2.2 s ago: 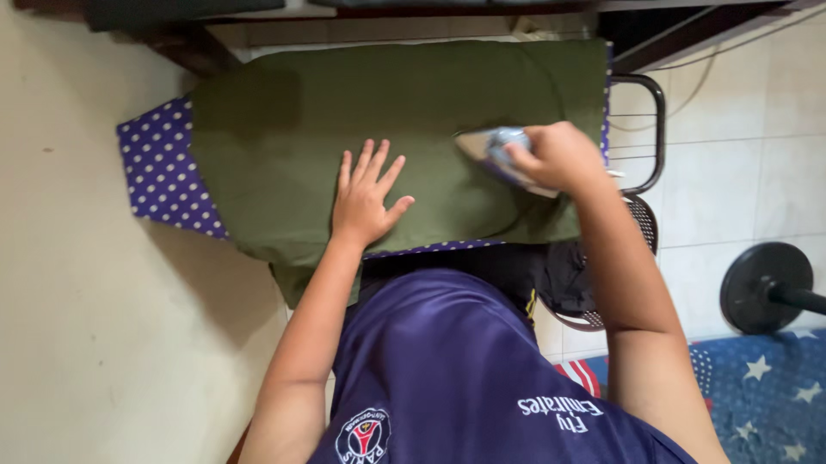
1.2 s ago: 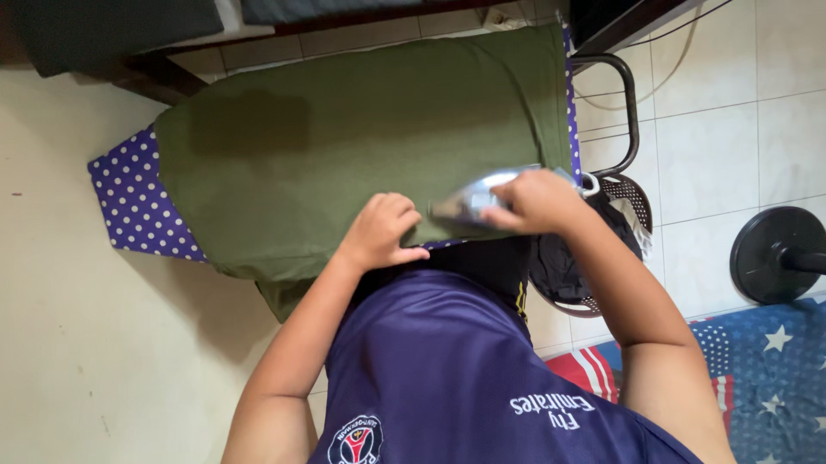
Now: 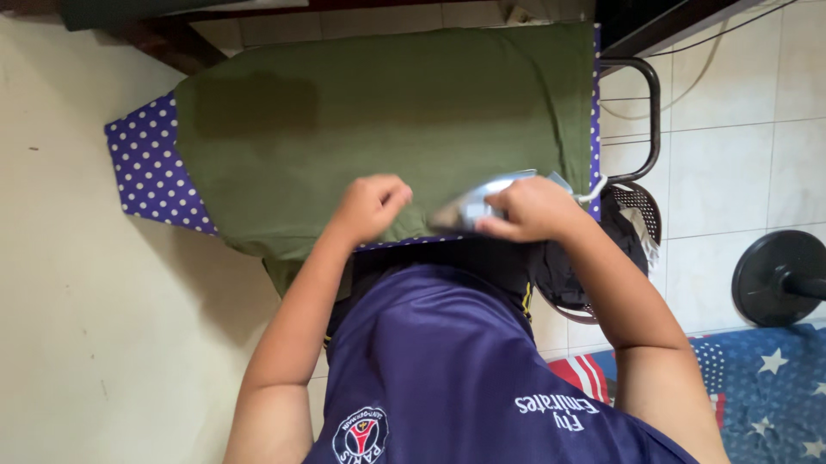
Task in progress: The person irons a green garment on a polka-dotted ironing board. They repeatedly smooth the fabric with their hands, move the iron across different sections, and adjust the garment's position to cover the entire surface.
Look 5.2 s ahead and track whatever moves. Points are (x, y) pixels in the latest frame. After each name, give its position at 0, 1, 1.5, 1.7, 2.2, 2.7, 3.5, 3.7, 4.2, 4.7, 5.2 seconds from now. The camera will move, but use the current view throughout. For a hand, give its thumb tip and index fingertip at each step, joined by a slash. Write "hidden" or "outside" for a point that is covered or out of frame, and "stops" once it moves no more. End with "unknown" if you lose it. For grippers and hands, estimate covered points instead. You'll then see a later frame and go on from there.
silver and blue clothes iron: (492, 206) (470, 174) (529, 207) (523, 197) (519, 137) (585, 110) (610, 77) (593, 81) (554, 107) (518, 106) (514, 84)
left hand: (406, 194)/(403, 199) (407, 173)/(405, 137) (447, 149)/(437, 108) (465, 124)/(461, 89) (465, 110)/(462, 81) (470, 117)/(464, 78) (469, 117)/(465, 78) (470, 114)/(466, 76) (463, 93)/(452, 48) (465, 96)/(454, 47) (465, 93)/(452, 40)
right hand: (480, 227)/(501, 217) (456, 174)/(477, 172) (523, 232)/(544, 221) (507, 223)/(527, 211) (515, 111)/(529, 123) (596, 66)/(596, 89) (620, 23)/(624, 55) (592, 51)/(599, 63) (563, 55)/(569, 76) (521, 69)/(529, 87) (501, 49)/(515, 67)

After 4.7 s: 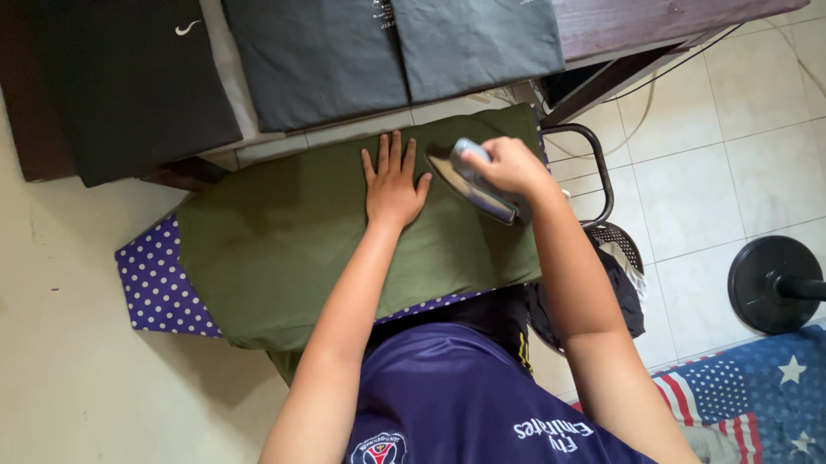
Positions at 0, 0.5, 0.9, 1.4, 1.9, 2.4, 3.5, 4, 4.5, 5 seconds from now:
silver and blue clothes iron: (475, 179) (467, 162) (479, 174) (536, 185) (523, 165) (546, 151) (492, 165) (489, 157) (523, 142) (467, 189)
left hand: (428, 177)/(410, 139) (428, 174)/(406, 134) (428, 175)/(413, 136) (428, 173)/(411, 135) (459, 175)/(445, 135) (456, 173)/(442, 135) (454, 169)/(427, 125) (455, 171)/(436, 131) (453, 172)/(435, 133) (438, 164)/(418, 130)
right hand: (469, 151)/(482, 160) (448, 138)/(465, 147) (468, 153)/(485, 161) (535, 145)/(541, 166) (525, 120)/(533, 143) (537, 111)/(549, 131) (486, 134)/(494, 141) (485, 119)/(499, 131) (520, 104)/(533, 117) (461, 157)/(474, 164)

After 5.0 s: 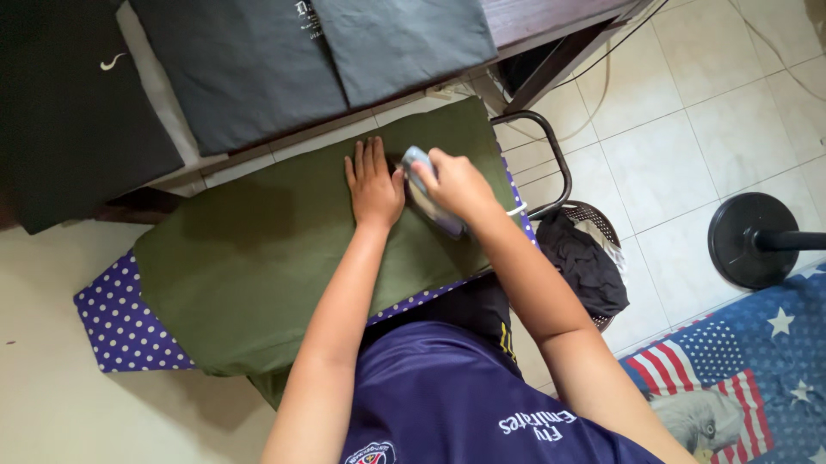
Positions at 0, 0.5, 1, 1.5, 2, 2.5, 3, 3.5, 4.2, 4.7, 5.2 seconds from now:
silver and blue clothes iron: (430, 191) (512, 169) (442, 237) (489, 223) (479, 154) (555, 127) (544, 138) (540, 163) stops
left hand: (402, 170)/(377, 139) (430, 242)/(411, 201) (416, 253)/(385, 220) (437, 255)/(415, 213) (460, 204)/(433, 163) (459, 201)/(434, 161) (456, 202)/(432, 162) (455, 203)/(431, 163) (454, 200)/(427, 162) (282, 212)/(231, 187) (265, 237)/(205, 226)
right hand: (417, 161)/(433, 165) (512, 133)/(516, 137) (423, 228)/(437, 226) (489, 210)/(502, 214) (467, 117)/(479, 126) (566, 111)/(563, 113) (557, 152)/(560, 153) (549, 175)/(543, 181) (571, 199)/(597, 175) (445, 167)/(461, 135) (430, 162)/(455, 117)

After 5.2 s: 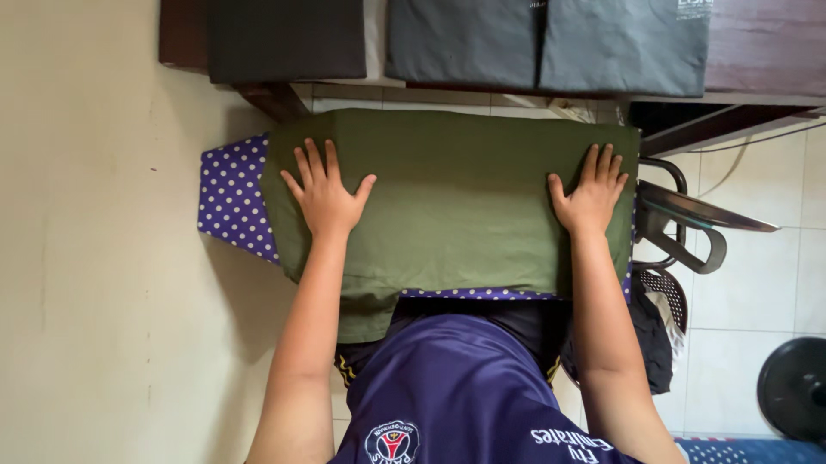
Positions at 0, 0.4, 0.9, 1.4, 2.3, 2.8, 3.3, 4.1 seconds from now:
olive green T-shirt: (447, 209) (446, 208) (443, 217) (444, 232) (450, 239) (446, 245) (453, 232) (456, 216)
left hand: (373, 178)/(327, 142) (380, 192)/(330, 147) (376, 226)/(324, 176) (376, 293)/(319, 244) (383, 281)/(319, 220) (311, 160)/(278, 157) (283, 116)/(281, 122) (289, 97)/(287, 109)
right hand: (552, 178)/(598, 146) (543, 182)/(595, 145) (538, 213)/(596, 169) (531, 279)/(590, 233) (527, 261)/(588, 211) (581, 190)/(597, 159) (612, 150)/(614, 145) (633, 121)/(641, 117)

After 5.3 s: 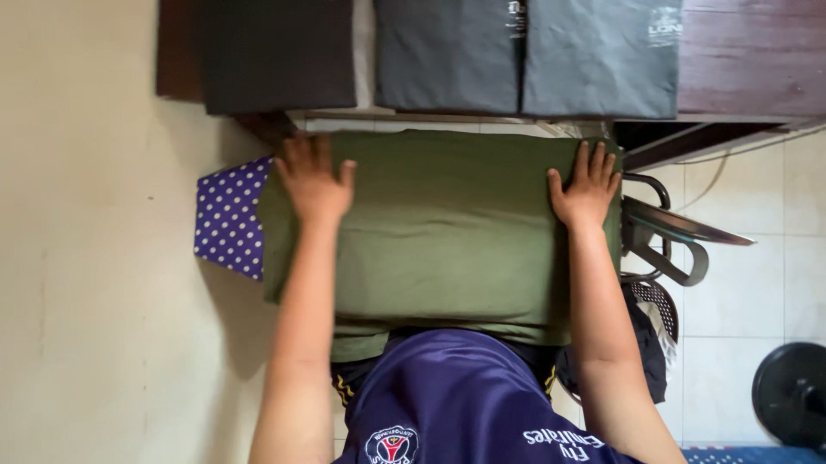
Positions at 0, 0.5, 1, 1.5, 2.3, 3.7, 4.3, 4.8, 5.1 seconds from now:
left hand: (350, 162)/(318, 132) (380, 191)/(365, 163) (289, 234)/(263, 207) (309, 220)/(276, 192) (447, 255)/(422, 194) (485, 204)/(475, 146) (484, 209)/(488, 171) (546, 301)/(575, 276) (557, 313)/(593, 306)
right hand: (551, 172)/(587, 142) (440, 202)/(449, 161) (402, 219)/(401, 181) (346, 315)/(325, 283) (536, 252)/(568, 216) (550, 166)/(586, 137) (561, 231)/(593, 206) (619, 269)/(635, 265) (629, 237)/(634, 235)

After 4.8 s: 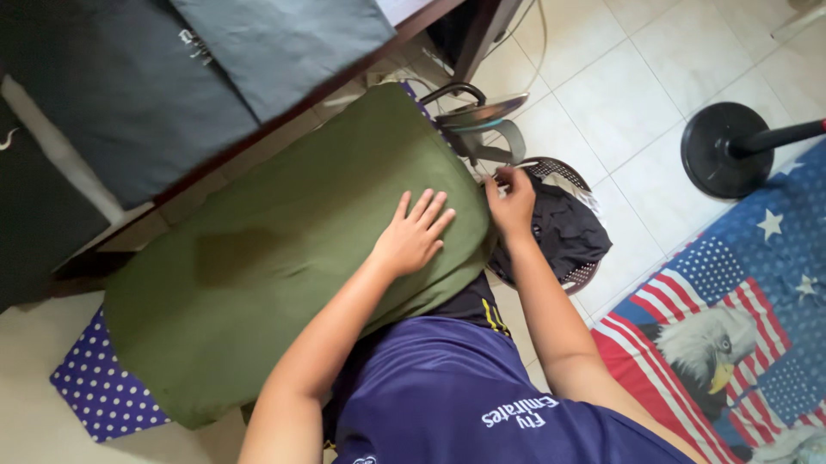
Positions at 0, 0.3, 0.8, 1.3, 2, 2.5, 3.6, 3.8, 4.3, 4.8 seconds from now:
silver and blue clothes iron: (481, 129) (486, 131) (480, 92) (275, 191) (183, 291) (177, 297) (164, 287) (175, 301) (176, 319) (170, 351)
olive green T-shirt: (306, 260) (306, 260) (306, 260) (306, 260) (306, 260) (306, 260) (306, 260) (284, 239) (294, 226) (296, 226)
left hand: (442, 246)/(450, 210) (456, 251)/(480, 225) (460, 247)/(480, 220) (414, 250)/(394, 207) (208, 311)/(153, 353) (199, 312)/(153, 348) (200, 315)/(161, 337) (197, 320)/(181, 330) (202, 325)/(226, 320) (195, 353)/(233, 315)
right hand: (484, 179)/(494, 167) (479, 145)/(483, 140) (495, 105)/(491, 126) (323, 181)/(334, 168) (165, 267)/(187, 250) (158, 270)/(177, 251) (138, 263)/(164, 246) (148, 276)/(173, 259) (165, 299)/(192, 277) (171, 326)/(197, 299)

